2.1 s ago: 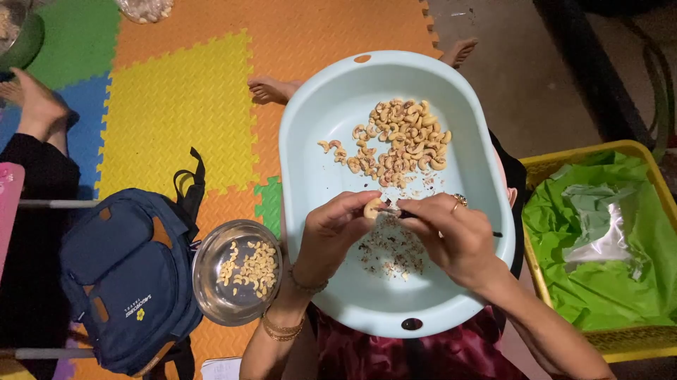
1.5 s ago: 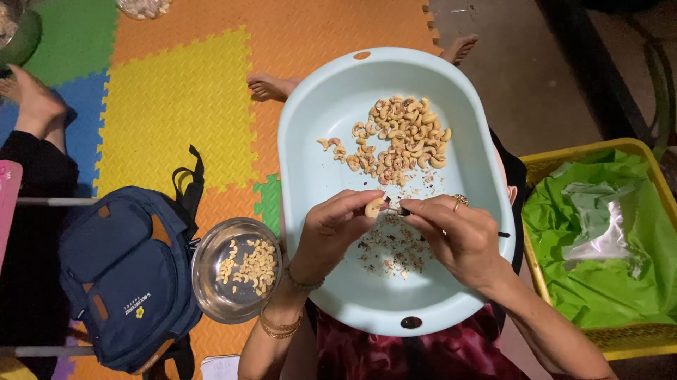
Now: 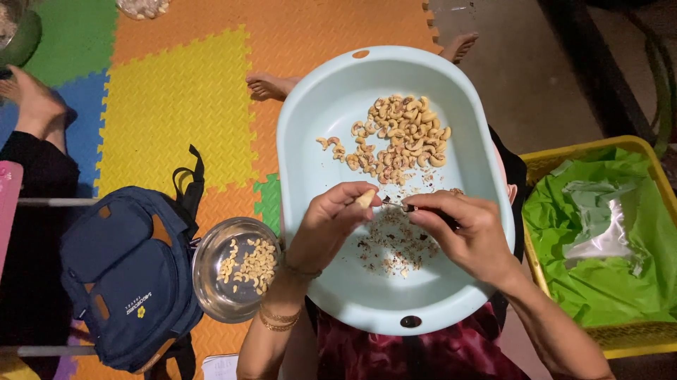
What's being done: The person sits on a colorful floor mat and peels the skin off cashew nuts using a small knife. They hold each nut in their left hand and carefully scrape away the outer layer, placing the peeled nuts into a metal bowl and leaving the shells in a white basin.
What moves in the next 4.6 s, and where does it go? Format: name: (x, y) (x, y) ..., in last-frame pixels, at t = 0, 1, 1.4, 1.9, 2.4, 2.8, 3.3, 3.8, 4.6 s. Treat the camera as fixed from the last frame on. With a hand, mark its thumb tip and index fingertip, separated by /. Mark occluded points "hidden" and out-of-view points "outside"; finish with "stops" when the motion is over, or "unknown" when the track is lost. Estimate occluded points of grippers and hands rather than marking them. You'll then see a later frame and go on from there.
small black-handled knife: (413, 208) (421, 189) (402, 207) (401, 208) (409, 194) (477, 194) (489, 194) (503, 194) (499, 178)
cashew nut: (365, 198) (389, 199) (374, 194) (375, 194) (368, 213) hidden hidden hidden hidden
left hand: (365, 205)/(376, 189) (386, 209)/(392, 199) (369, 203)/(376, 196) (367, 203)/(376, 194) (363, 217)/(369, 210) (225, 246)/(223, 241) (233, 233)/(232, 235) (428, 140)/(441, 133) (434, 118)/(438, 108)
right hand: (416, 215)/(404, 205) (412, 200)/(405, 184) (411, 211)/(399, 200) (407, 211)/(396, 197) (416, 197)/(403, 185) (475, 201)/(464, 184) (493, 196)/(482, 171) (505, 197)/(491, 182) (505, 182)/(491, 166)

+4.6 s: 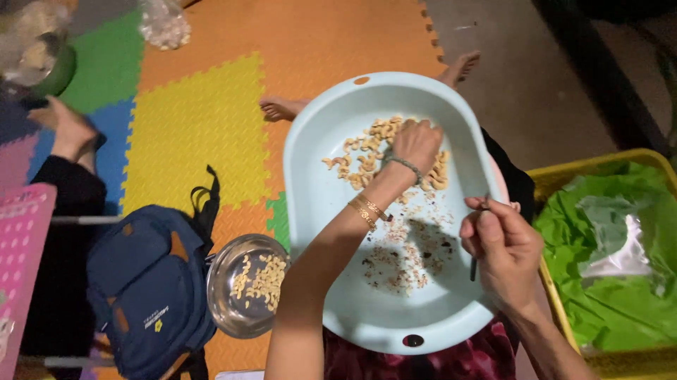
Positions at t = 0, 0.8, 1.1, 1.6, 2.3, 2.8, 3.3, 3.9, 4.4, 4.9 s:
small black-handled knife: (483, 211) (397, 227) (395, 232) (397, 228) (399, 245) stops
left hand: (428, 147)/(432, 137) (370, 252)/(378, 222) (370, 257)/(373, 229) (373, 255)/(376, 224) (375, 257)/(377, 227) (375, 261)/(378, 232) (371, 264)/(375, 235) (366, 257)/(373, 233) (364, 252)/(374, 232) (366, 250)/(377, 236)
right hand: (489, 215)/(476, 199) (383, 239)/(385, 223) (382, 243)/(384, 231) (382, 237)/(383, 231) (405, 249)/(394, 240) (403, 255)/(392, 245) (404, 251)/(397, 242) (407, 250)/(395, 243) (401, 250)/(392, 241) (402, 250)/(394, 240)

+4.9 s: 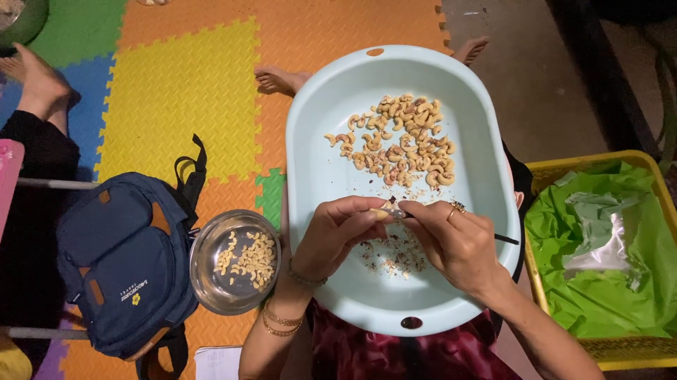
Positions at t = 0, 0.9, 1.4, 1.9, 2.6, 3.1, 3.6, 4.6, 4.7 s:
small black-handled knife: (404, 214) (405, 215) (404, 214) (417, 205) (433, 193) (459, 225) (535, 202) (509, 206) (510, 203)
cashew nut: (380, 212) (379, 214) (380, 217) (387, 204) (405, 203) (359, 185) hidden hidden hidden
left hand: (371, 218)/(382, 204) (380, 229)/(379, 209) (382, 230)/(381, 210) (371, 204)/(389, 201) (406, 212)/(409, 201) (355, 193)/(358, 180) (252, 222)/(250, 236) (433, 164)/(431, 168) (439, 158)/(433, 186)
right hand: (410, 216)/(403, 206) (412, 218)/(405, 208) (407, 217)/(400, 207) (423, 211)/(407, 206) (420, 202)/(419, 209) (448, 193)/(450, 199) (527, 183)/(528, 189) (504, 189)/(495, 190) (503, 187)/(493, 188)

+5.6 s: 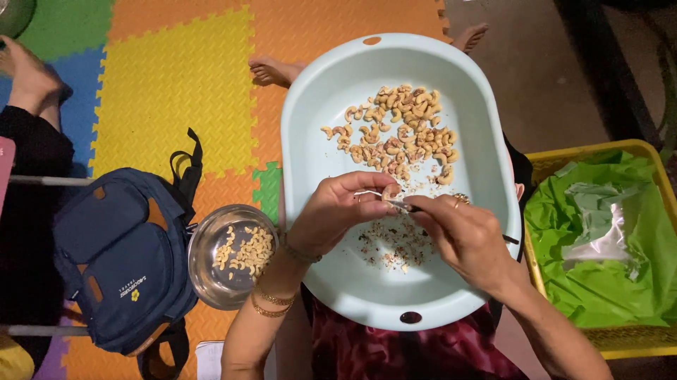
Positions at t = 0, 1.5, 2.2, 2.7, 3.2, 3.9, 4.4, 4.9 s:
left hand: (383, 207)/(391, 181) (387, 222)/(393, 195) (379, 211)/(390, 186) (378, 209)/(390, 184) (379, 208)/(389, 184) stops
right hand: (425, 214)/(410, 199) (416, 215)/(406, 202) (427, 210)/(408, 198) (421, 207)/(405, 197) (417, 202)/(399, 196) (422, 202)/(406, 194) (418, 200)/(402, 192) (411, 202)/(395, 194)

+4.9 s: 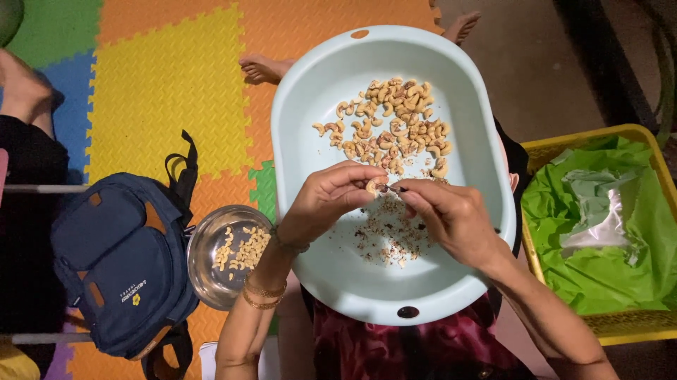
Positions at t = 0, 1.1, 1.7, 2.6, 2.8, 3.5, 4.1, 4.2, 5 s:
left hand: (371, 197)/(381, 176) (373, 199)/(382, 174) (374, 197)/(384, 172) (375, 203)/(383, 177) (368, 198)/(379, 173) (383, 204)/(374, 177) (378, 203)/(364, 176) (380, 204)/(364, 177) (379, 205)/(361, 190)

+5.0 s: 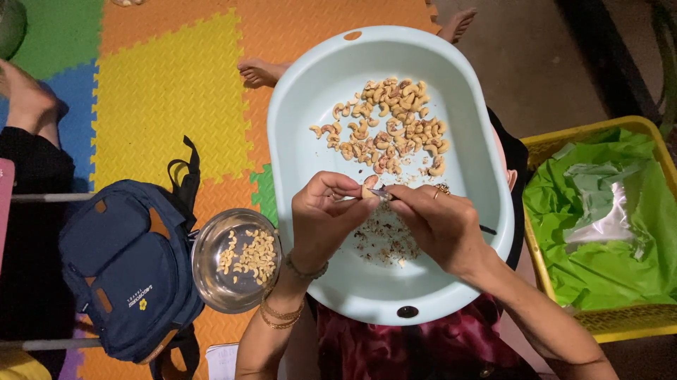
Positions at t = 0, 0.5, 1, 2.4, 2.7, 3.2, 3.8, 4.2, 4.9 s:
left hand: (375, 205)/(357, 191) (375, 206)/(357, 195) (378, 207)/(359, 195) (382, 209)/(375, 189) (381, 202)/(372, 183) (377, 205)/(367, 188) (369, 198)/(360, 183) (367, 200)/(362, 186) (378, 211)/(369, 197)

